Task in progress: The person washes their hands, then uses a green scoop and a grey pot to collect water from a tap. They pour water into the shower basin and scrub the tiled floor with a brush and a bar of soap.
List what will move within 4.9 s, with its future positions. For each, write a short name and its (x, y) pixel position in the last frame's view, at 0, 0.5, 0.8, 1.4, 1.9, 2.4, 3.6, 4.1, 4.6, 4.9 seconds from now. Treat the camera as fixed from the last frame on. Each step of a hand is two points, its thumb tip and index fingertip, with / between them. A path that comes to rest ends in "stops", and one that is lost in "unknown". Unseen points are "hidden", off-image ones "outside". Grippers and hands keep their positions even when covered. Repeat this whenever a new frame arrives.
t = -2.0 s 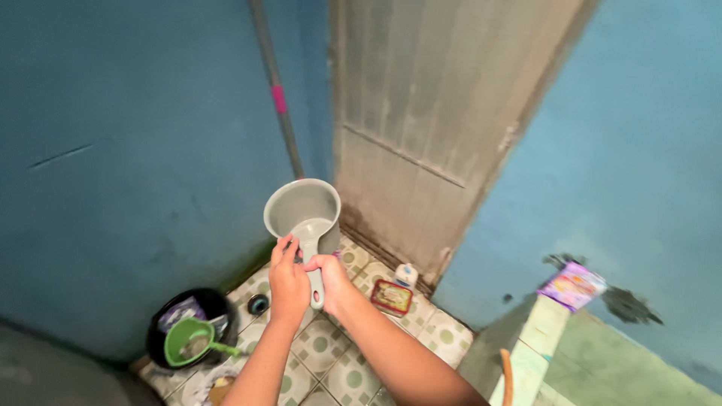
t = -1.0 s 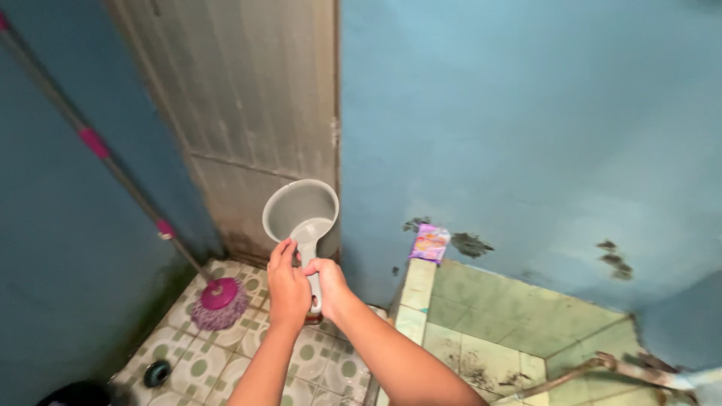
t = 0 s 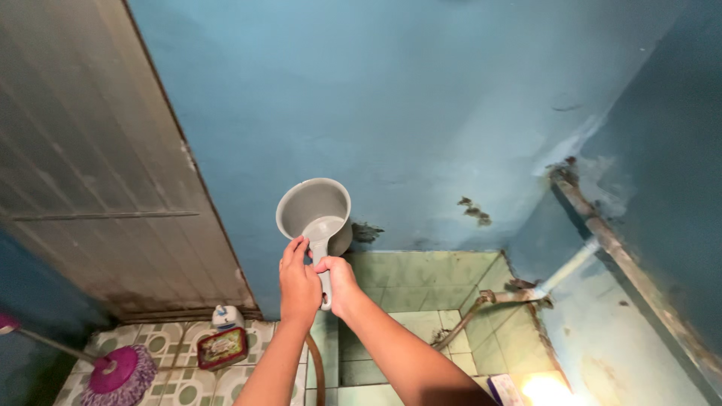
grey plastic water dipper: (315, 218) (364, 218) (381, 239) (399, 265) (403, 279) (393, 308) (387, 364) stops
left hand: (303, 267)/(306, 241) (346, 266)/(353, 242) (364, 274)/(367, 258) (386, 304)/(376, 297) (394, 312)/(384, 308) (388, 332)/(376, 337) (371, 377)/(363, 372) (377, 381)/(366, 378) (373, 381)/(361, 380) (370, 381)/(352, 380)
right hand: (319, 266)/(309, 261) (362, 268)/(356, 265) (373, 287)/(367, 286) (386, 318)/(377, 307) (391, 331)/(382, 324) (377, 353)/(369, 341) (349, 389)/(349, 397) (356, 395)/(355, 401) (363, 381)/(356, 374) (360, 382)/(353, 379)

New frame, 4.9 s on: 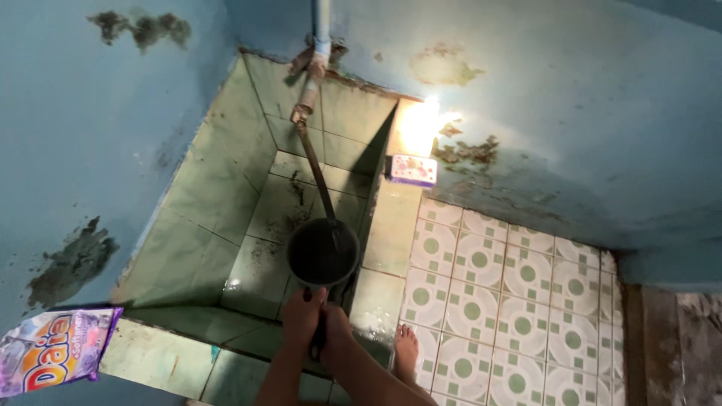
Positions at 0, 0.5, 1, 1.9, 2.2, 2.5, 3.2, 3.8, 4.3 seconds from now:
left hand: (323, 286)/(312, 307) (332, 287)/(324, 301) (339, 291)/(327, 303) (335, 294)/(326, 313) (335, 295)/(329, 315) (337, 295)/(330, 315) (340, 288)/(336, 305) (344, 282)/(335, 299) (346, 278)/(337, 304)
right hand: (321, 304)/(314, 313) (334, 307)/(332, 316) (341, 310)/(339, 316) (339, 311)/(334, 320) (339, 309)/(333, 317) (343, 306)/(338, 314) (348, 307)/(342, 314) (351, 300)/(345, 304) (348, 296)/(345, 301)

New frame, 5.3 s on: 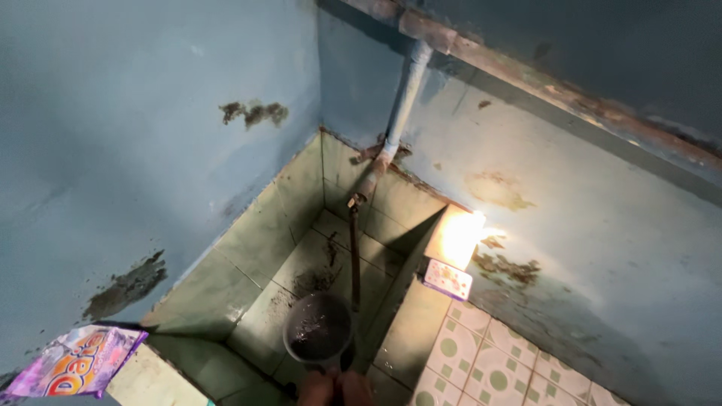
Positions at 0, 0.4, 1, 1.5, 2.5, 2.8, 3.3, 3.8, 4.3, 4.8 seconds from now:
grey plastic water dipper: (318, 329) (301, 315) (302, 246) (317, 207) (324, 169) (314, 144) (324, 139) (313, 199) (316, 248) (315, 316)
left hand: (336, 363)/(326, 379) (320, 351)/(321, 364) (313, 289)/(322, 291) (319, 221)/(328, 236) (323, 118)/(333, 135) (333, 108)/(348, 128) (339, 129)/(349, 144) (295, 218)/(319, 231) (328, 265)/(324, 279) (324, 342)/(322, 354)
right hand: (332, 366)/(332, 374) (327, 361)/(328, 371) (316, 275)/(310, 287) (322, 223)/(314, 227) (330, 147)/(330, 147) (348, 144)/(349, 143) (352, 157)/(358, 158) (331, 208)/(325, 220) (316, 277)/(309, 283) (316, 347)/(310, 359)

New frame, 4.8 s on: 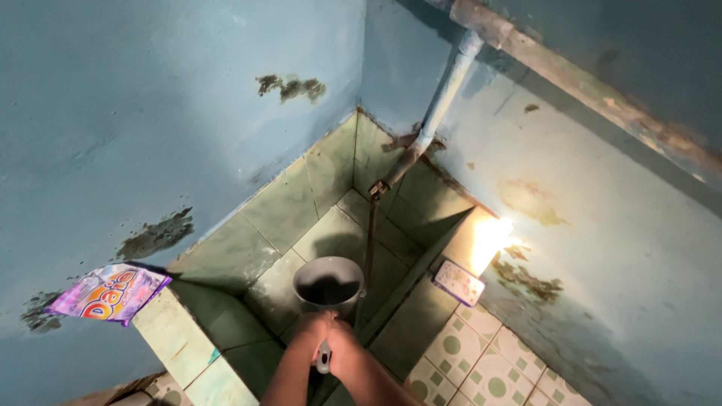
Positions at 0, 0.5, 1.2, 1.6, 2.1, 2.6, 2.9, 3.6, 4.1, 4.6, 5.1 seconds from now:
grey plastic water dipper: (328, 288) (330, 318) (346, 301) (344, 300) (348, 306) (350, 309) (351, 308) (348, 307) (351, 307) (347, 306) (342, 310)
left hand: (334, 313)/(330, 323) (334, 345)/(331, 354) (347, 333)/(343, 343) (344, 331)/(340, 337) (349, 337)/(345, 349) (352, 342)/(345, 353) (353, 339)/(347, 353) (349, 339)/(344, 353) (351, 339)/(344, 352) (349, 337)/(341, 351) (351, 353)/(346, 367)
right hand: (325, 316)/(318, 326) (323, 346)/(316, 350) (333, 362)/(334, 375) (338, 338)/(329, 344) (344, 345)/(337, 348) (342, 349)/(333, 352) (334, 354)/(328, 360) (329, 356)/(335, 352) (349, 335)/(342, 356) stops

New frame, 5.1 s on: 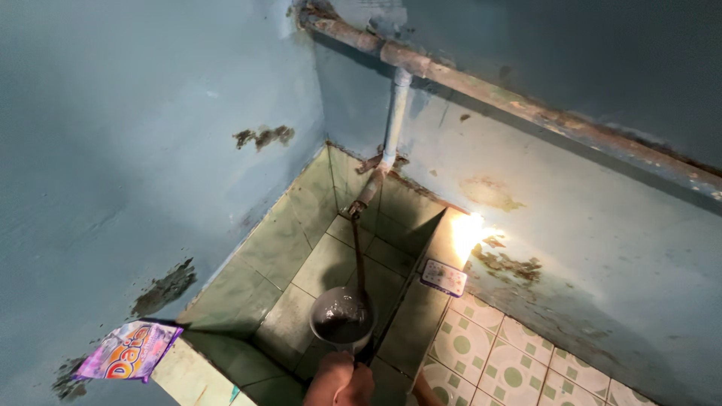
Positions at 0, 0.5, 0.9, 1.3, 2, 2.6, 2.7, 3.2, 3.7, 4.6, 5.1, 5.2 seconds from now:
grey plastic water dipper: (342, 319) (340, 323) (346, 323) (344, 321) (341, 318) (309, 301) (309, 287) (382, 211) (402, 192) (426, 172) (421, 190) (409, 192)
left hand: (357, 356)/(355, 371) (356, 358)/(357, 372) (353, 350)/(356, 364) (354, 350)/(358, 364) (367, 344)/(371, 356) (346, 329)/(347, 338) (350, 319)/(350, 328) (428, 231)/(427, 261) (464, 184)/(456, 215) (519, 185)/(474, 190) (494, 212)/(468, 214) (487, 217)/(465, 223)
right hand: (353, 344)/(356, 361) (362, 346)/(365, 359) (401, 365)/(404, 374) (412, 367)/(414, 372) (377, 346)/(375, 354) (341, 334)/(339, 348) (343, 323)/(340, 340) (411, 232)/(409, 253) (431, 197)/(434, 217) (475, 205)/(492, 212) (485, 215)/(506, 224) (475, 222)/(496, 228)

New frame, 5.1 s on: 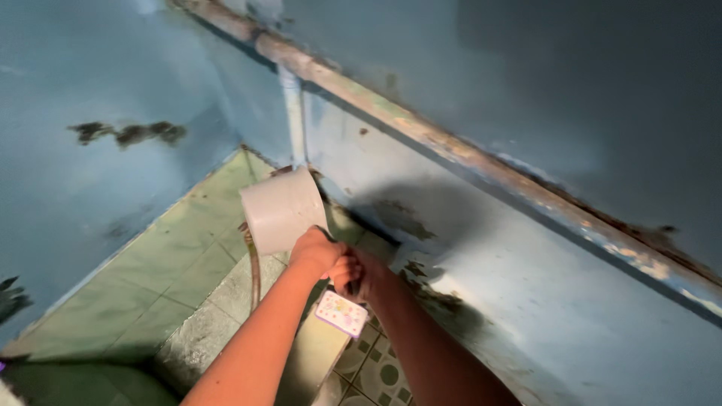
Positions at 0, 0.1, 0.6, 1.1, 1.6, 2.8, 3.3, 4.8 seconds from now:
grey plastic water dipper: (283, 212) (270, 214) (180, 254) (126, 263) (74, 318) outside outside outside
left hand: (343, 245)/(322, 244) (332, 250)/(314, 254) (218, 293)/(220, 288) (138, 327)/(147, 327) (61, 402)/(61, 391) outside outside/(153, 400) (275, 346)/(283, 339)
right hand: (336, 247)/(356, 257) (323, 254)/(343, 262) (209, 277)/(214, 313) (126, 318)/(137, 357) outside outside (161, 403)/(169, 403) (222, 284)/(212, 281)

